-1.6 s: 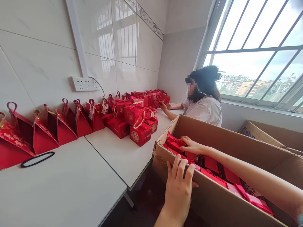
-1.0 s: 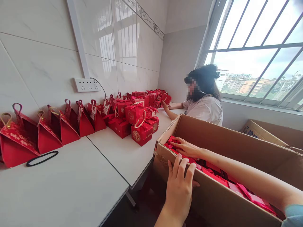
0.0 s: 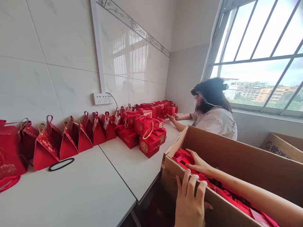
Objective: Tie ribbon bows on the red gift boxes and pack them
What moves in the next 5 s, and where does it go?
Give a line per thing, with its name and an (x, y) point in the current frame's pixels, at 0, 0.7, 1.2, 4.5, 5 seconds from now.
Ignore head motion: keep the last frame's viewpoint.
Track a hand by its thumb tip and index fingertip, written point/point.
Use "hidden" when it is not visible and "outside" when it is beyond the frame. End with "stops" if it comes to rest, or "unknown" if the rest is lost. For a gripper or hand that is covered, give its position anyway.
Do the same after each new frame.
left hand: (207, 197)/(204, 182) (207, 191)/(203, 182) (203, 188)/(204, 181) unknown
right hand: (186, 163)/(184, 148) (185, 165)/(181, 151) (188, 151)/(187, 151) unknown

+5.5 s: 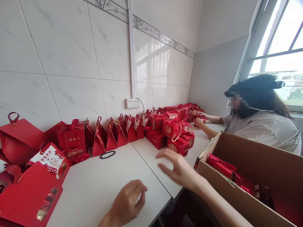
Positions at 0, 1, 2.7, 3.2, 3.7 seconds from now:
red gift box with ribbon bow, gold emblem and rope handles: (173, 129) (172, 129) (153, 167) (154, 168) (156, 169)
left hand: (141, 188)/(143, 189) (133, 186)/(135, 191) (140, 179)/(139, 181) (137, 182)/(137, 186) (137, 187)/(139, 192)
right hand: (159, 164)/(156, 161) (168, 130)/(181, 123) (157, 175)/(163, 156) stops

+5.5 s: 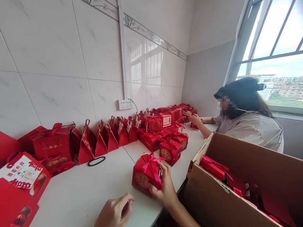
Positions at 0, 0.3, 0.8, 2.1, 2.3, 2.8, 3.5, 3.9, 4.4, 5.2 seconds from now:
red gift box with ribbon bow, gold emblem and rope handles: (148, 174) (149, 177) (151, 180) (87, 185) (92, 185) (98, 182) (96, 185) (95, 181) (94, 183) (96, 184)
left hand: (130, 203)/(132, 209) (130, 210)/(135, 211) (126, 208)/(131, 207) (81, 189)/(77, 181) (83, 189)/(80, 174) (90, 190)/(83, 169) (87, 191)/(84, 171) (85, 187)/(82, 173) (81, 188)/(75, 202) (79, 189)/(73, 204)
right hand: (151, 183)/(157, 163) (152, 183)/(158, 165) (151, 187)/(158, 165) (111, 178)/(110, 164) (113, 155)/(114, 161) (108, 163)/(115, 174) (113, 157)/(119, 170) (102, 178)/(115, 183) (104, 179)/(116, 183) (107, 172)/(118, 177)

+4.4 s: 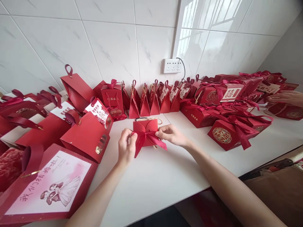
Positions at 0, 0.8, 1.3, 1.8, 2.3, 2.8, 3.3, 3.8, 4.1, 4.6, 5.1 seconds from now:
red gift box with ribbon bow, gold emblem and rope handles: (146, 133) (147, 134) (147, 133) (148, 132) (148, 132) (152, 134) (152, 134) (152, 134) (151, 134) (151, 132) (151, 131)
left hand: (136, 133)/(132, 141) (134, 133)/(131, 142) (135, 132)/(133, 138) (152, 143)/(151, 145) (153, 145)/(152, 149) (159, 157)/(158, 161) (159, 156)/(158, 159) (159, 156)/(158, 159) (159, 155)/(158, 158) (145, 142)/(143, 147) (140, 137)/(139, 143)
right hand: (156, 132)/(164, 139) (158, 128)/(165, 135) (154, 149)/(152, 115) (152, 146)/(153, 118) (152, 149)/(156, 117) (155, 156)/(166, 118) (155, 157)/(164, 118) (155, 155)/(163, 119) (155, 155)/(163, 118) (154, 150)/(159, 117) (154, 149)/(160, 117)

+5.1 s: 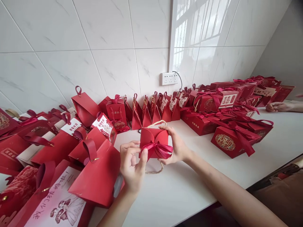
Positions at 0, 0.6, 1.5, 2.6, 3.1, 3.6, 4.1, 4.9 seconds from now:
left hand: (144, 149)/(143, 154) (142, 145)/(140, 146) (160, 161)/(159, 164) (160, 161)/(158, 165) (156, 160)/(156, 164) stops

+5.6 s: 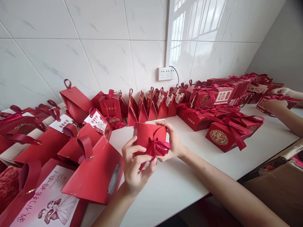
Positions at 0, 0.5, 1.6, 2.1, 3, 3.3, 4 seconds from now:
left hand: (152, 156)/(151, 160) (152, 157)/(150, 160) (147, 159)/(146, 163) (154, 163)/(152, 166) (153, 161)/(152, 164) (153, 162)/(152, 166) (126, 139)/(127, 144)
right hand: (154, 158)/(160, 124) (154, 158)/(161, 124) (155, 162)/(164, 126) (154, 163)/(166, 125) (154, 162)/(164, 124) (155, 161)/(164, 125) (156, 152)/(156, 123)

